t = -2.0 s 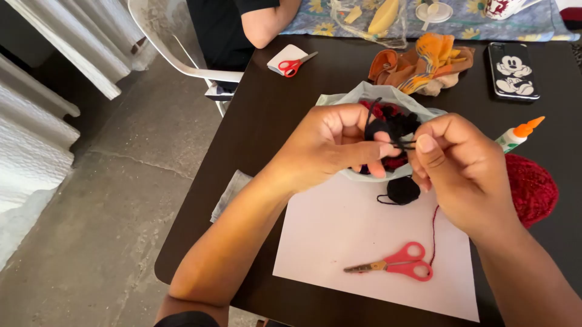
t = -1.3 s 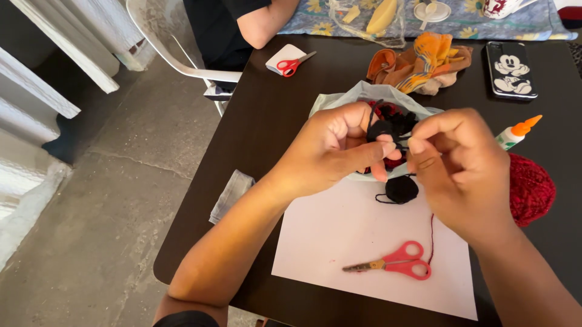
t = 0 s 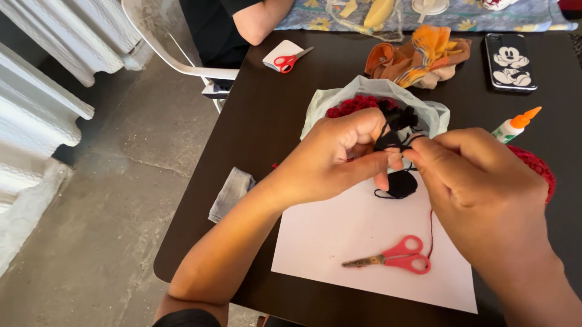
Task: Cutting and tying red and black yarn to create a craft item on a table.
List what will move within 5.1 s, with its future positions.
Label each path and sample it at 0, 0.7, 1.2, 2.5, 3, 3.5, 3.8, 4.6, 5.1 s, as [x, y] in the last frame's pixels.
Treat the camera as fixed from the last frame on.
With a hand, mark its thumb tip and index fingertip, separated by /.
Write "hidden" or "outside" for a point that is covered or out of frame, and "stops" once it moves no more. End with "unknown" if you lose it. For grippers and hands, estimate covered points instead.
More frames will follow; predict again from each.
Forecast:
small black yarn bundle: [388, 142] [398, 155] [377, 128] [388, 146] [400, 146] [394, 127] [380, 120] [387, 135] [384, 136]
left hand: [396, 159]/[382, 159] [397, 163]/[395, 167] [380, 132]/[385, 138] [374, 156]/[394, 88] [386, 150]/[393, 66] [372, 126]/[398, 103] [383, 137]/[384, 92] [371, 132]/[384, 126] [388, 142]/[384, 148]
right hand: [421, 146]/[419, 147] [420, 164]/[423, 170] [465, 148]/[466, 168] [421, 146]/[408, 120] [426, 157]/[388, 143] [417, 141]/[407, 133] [442, 159]/[404, 125] [394, 146]/[388, 150] [402, 150]/[390, 152]

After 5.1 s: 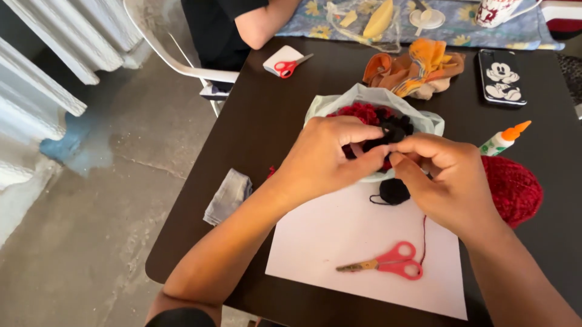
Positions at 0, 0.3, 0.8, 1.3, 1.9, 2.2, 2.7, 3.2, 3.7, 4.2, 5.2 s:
small black yarn bundle: [382, 143] [390, 132] [387, 129] [387, 136] [373, 135] [369, 131] [374, 135] [382, 143] [379, 164] [381, 151] [366, 150]
left hand: [386, 149]/[381, 154] [383, 142]/[366, 154] [382, 137]/[371, 144] [381, 141]/[371, 146] [371, 140]/[350, 141] [366, 133]/[358, 137] [367, 140]/[357, 140] [375, 154]/[372, 149] [365, 163]/[370, 166] [371, 150]/[357, 162] [356, 147]/[352, 150]
right hand: [398, 157]/[387, 159] [399, 148]/[399, 160] [395, 153]/[389, 153] [403, 152]/[397, 155] [402, 159]/[396, 153] [402, 152]/[399, 146] [403, 141]/[409, 153] [389, 152]/[385, 143] [386, 166]/[386, 171] [387, 161]/[390, 168] [391, 155]/[373, 159]

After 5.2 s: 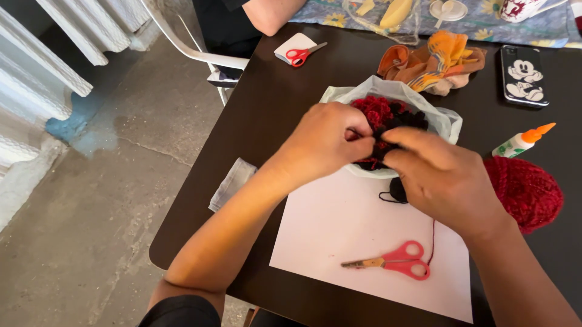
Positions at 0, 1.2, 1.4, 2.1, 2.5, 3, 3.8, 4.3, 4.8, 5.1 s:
small black yarn bundle: [379, 147] [370, 159] [367, 165] [351, 203] [348, 203] [352, 204] [366, 206] [371, 217] [365, 217] [364, 215]
left hand: [368, 143]/[364, 146] [367, 164]/[365, 166] [364, 170]/[363, 168] [342, 205]/[341, 198] [339, 196]/[328, 199] [339, 202]/[352, 208] [358, 203]/[356, 205] [363, 213]/[357, 212] [360, 213]/[362, 209] [361, 218]/[364, 212]
right hand: [405, 153]/[386, 156] [390, 154]/[381, 164] [374, 163]/[373, 168] [361, 225]/[354, 221] [365, 217]/[353, 217] [367, 217]/[345, 204] [363, 191]/[363, 188] [360, 199]/[359, 198] [373, 193]/[368, 192] [372, 196]/[374, 190]

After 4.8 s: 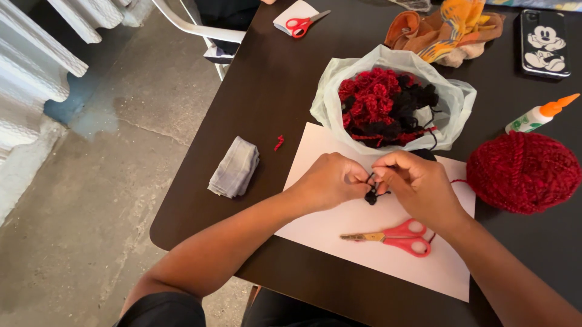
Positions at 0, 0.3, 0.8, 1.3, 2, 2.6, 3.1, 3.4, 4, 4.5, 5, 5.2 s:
small black yarn bundle: [371, 195] [370, 193] [374, 188] [377, 186] [374, 182] [374, 163] [376, 158] [375, 159] [372, 158] [386, 161] [379, 162] [380, 168]
left hand: [366, 192]/[368, 188] [366, 196]/[370, 190] [371, 186]/[369, 180] [368, 177]/[368, 180] [369, 175]/[369, 173] [373, 162]/[376, 159] [376, 168]/[379, 162] [374, 164]/[378, 159] [373, 160]/[376, 160] [375, 160]/[380, 158] [361, 153]/[360, 162] [363, 167]/[366, 172]
right hand: [379, 171]/[374, 170] [378, 174]/[380, 168] [380, 174]/[382, 173] [378, 174]/[380, 169] [381, 181]/[389, 179] [378, 173]/[381, 164] [402, 176]/[397, 170] [401, 162]/[395, 166] [423, 166]/[403, 144] [397, 164]/[394, 166] [402, 163]/[402, 171] [399, 165]/[393, 165]

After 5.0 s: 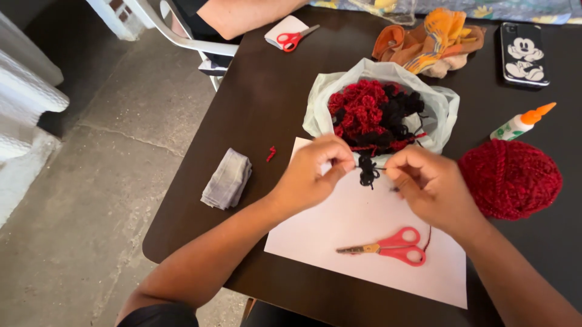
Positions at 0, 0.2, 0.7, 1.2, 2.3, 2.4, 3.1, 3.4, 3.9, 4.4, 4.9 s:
small black yarn bundle: [367, 170] [369, 176] [368, 166] [365, 172] [362, 167] [365, 167] [416, 106] [402, 91] hidden hidden hidden
large red yarn ball: [511, 179] [511, 179] [511, 179] [511, 179] [511, 179] [511, 179] [511, 179] [508, 183] [508, 181] [514, 177] [495, 173]
left hand: [349, 162]/[348, 171] [352, 176]/[355, 180] [354, 168]/[364, 167] [355, 169]/[368, 168] [356, 171]/[359, 174] [359, 171]/[359, 176] [389, 106]/[417, 98] [390, 126]/[412, 102] [392, 163]/[398, 161] [450, 192]/[441, 188] [419, 140]/[408, 146]
right hand: [389, 170]/[390, 178] [388, 172]/[381, 173] [387, 170]/[385, 176] [384, 184]/[389, 195] [372, 194]/[377, 209] [373, 197]/[378, 210] [511, 140]/[495, 134] [496, 177]/[491, 147] [483, 202]/[492, 141] [486, 188]/[501, 137] [473, 166]/[487, 132]

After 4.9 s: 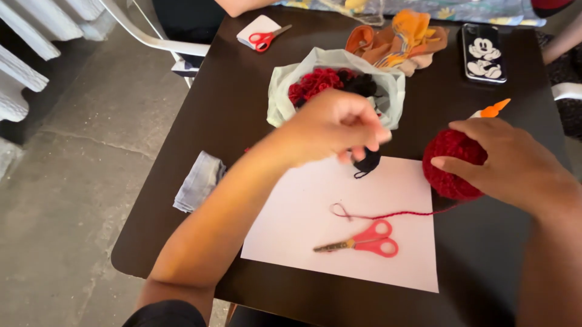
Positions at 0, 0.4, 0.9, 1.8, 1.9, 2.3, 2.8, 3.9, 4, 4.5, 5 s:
large red yarn ball: [457, 164] [459, 161] [454, 169] [425, 171] [449, 170] [467, 170] stops
left hand: [387, 136]/[377, 142] [402, 223]/[390, 213] [379, 134]/[365, 141] [9, 2]/[12, 16] unknown
right hand: [439, 159]/[452, 126] [435, 159]/[462, 120] [440, 153]/[455, 127] [426, 201]/[419, 148] [452, 192]/[451, 140] [452, 184]/[451, 112] [514, 64]/[500, 75] [406, 104]/[402, 112] [383, 133]/[383, 146] [430, 96]/[422, 102] [500, 63]/[471, 84]

